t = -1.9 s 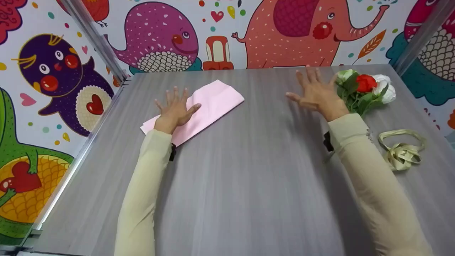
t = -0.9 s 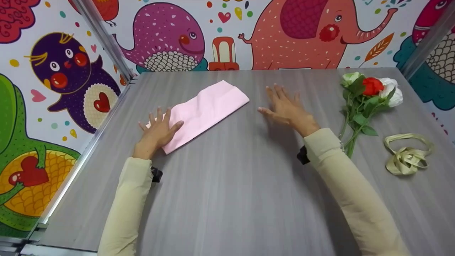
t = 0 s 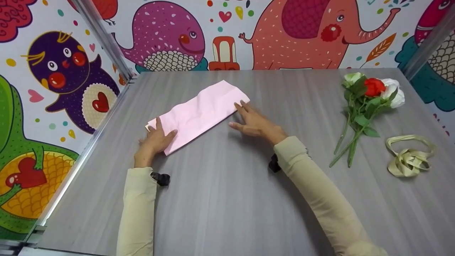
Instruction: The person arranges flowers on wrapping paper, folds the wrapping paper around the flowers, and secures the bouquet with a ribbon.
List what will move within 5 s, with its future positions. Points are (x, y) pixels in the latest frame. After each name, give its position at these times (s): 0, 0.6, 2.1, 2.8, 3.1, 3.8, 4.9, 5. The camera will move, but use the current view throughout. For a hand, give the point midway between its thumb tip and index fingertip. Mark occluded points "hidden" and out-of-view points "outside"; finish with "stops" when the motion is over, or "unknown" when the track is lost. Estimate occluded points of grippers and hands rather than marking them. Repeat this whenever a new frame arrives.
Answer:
pink wrapping paper: (200, 115) (199, 116) (229, 104) (242, 106) (239, 109) (240, 115) (243, 123) (245, 124)
left hand: (166, 127) (160, 128) (191, 113) (200, 115) (193, 112) (179, 110) (204, 139) (208, 142)
right hand: (232, 117) (218, 124) (213, 104) (226, 106) (239, 120) (250, 163) (242, 135) (241, 136)

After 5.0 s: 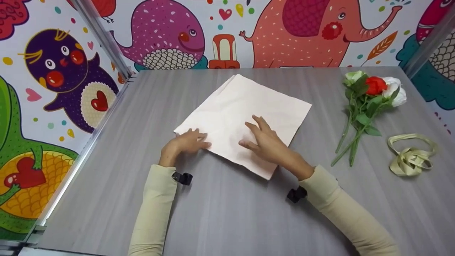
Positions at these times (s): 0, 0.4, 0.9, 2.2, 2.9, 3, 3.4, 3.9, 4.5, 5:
pink wrapping paper: (246, 123) (264, 122) (261, 127) (258, 131) stops
left hand: (208, 141) (235, 160) (243, 153) (224, 142) (225, 145) stops
right hand: (242, 135) (251, 140) (263, 143) (270, 144) (277, 140) (281, 135) (322, 107) (366, 104) (375, 117) (380, 121)

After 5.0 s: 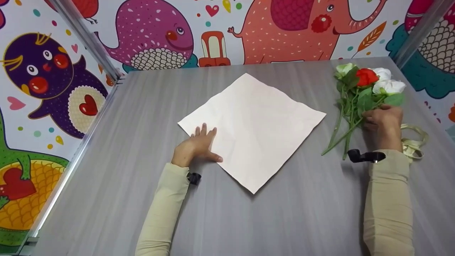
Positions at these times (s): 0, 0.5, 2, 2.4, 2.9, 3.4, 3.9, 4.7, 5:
pink wrapping paper: (251, 129) (251, 129) (252, 138) (252, 138) (254, 143) (257, 146) stops
white rose: (363, 118) (369, 111) (298, 95) (278, 93) (257, 98) (242, 103) (238, 110) stops
right hand: (372, 113) (379, 104) (306, 83) (284, 81) (260, 85) (244, 92) (238, 101) (245, 97) (253, 93)

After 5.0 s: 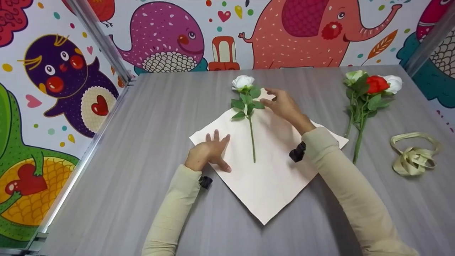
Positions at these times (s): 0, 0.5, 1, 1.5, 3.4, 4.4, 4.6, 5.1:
pale green rose: (352, 109) (352, 109) (352, 109) (352, 109) (357, 102) (337, 89) (330, 90) (312, 94)
right hand: (262, 98) (286, 95) (322, 93) (347, 99) (362, 93) (338, 97) (331, 98) (316, 99)

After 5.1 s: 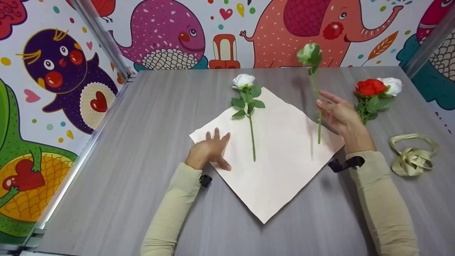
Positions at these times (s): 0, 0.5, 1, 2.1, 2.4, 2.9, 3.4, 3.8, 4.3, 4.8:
pale green rose: (317, 92) (300, 96) (276, 94) (259, 109) (259, 111) (260, 113) stops
right hand: (317, 99) (300, 103) (276, 103) (260, 112) (258, 118) (259, 119) (261, 118) (264, 113) (285, 110) (309, 108)

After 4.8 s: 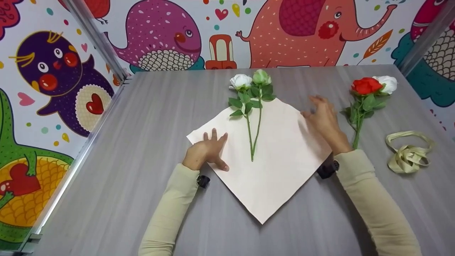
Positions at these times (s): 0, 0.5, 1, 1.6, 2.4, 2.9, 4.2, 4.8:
white rose: (364, 112) (364, 112) (364, 112) (365, 113) (360, 115) (365, 110) (358, 100) (337, 94)
right hand: (306, 107) (332, 109) (356, 115) (359, 133) (362, 125) (367, 122) (354, 113) (333, 110)

